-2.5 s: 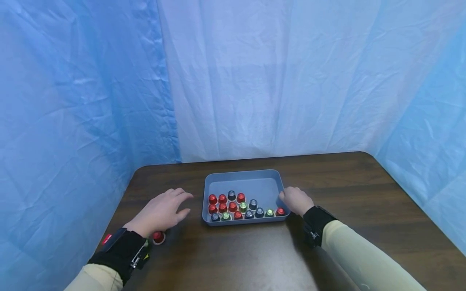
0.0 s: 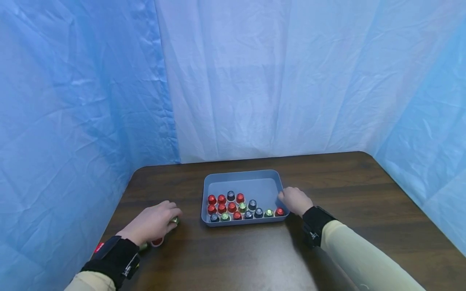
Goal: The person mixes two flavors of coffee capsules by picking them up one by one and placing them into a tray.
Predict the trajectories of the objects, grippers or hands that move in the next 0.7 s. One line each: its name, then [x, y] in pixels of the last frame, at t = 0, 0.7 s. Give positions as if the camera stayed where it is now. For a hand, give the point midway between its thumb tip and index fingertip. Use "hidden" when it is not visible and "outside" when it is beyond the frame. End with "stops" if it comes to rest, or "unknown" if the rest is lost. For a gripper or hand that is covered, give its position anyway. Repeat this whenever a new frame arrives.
green coffee capsule: [175, 220] [190, 205]
left hand: [178, 222] [194, 206]

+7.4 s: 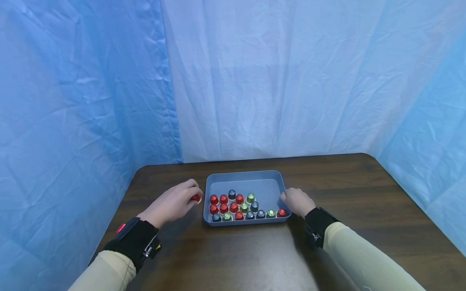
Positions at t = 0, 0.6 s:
red coffee capsule: [196, 198] [209, 190]
left hand: [199, 202] [210, 194]

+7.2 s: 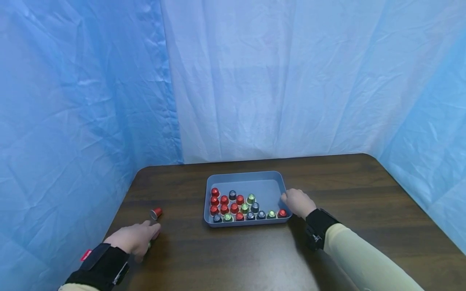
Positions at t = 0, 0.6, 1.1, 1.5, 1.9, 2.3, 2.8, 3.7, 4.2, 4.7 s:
green coffee capsule: [149, 245] [148, 246] [150, 247] [154, 242] [158, 238] [169, 227] [178, 218] [198, 205] [209, 197] [218, 192]
left hand: [149, 246] [149, 244] [155, 246] [153, 247] [160, 240] [173, 231] [180, 221] [200, 208] [211, 200] [221, 195]

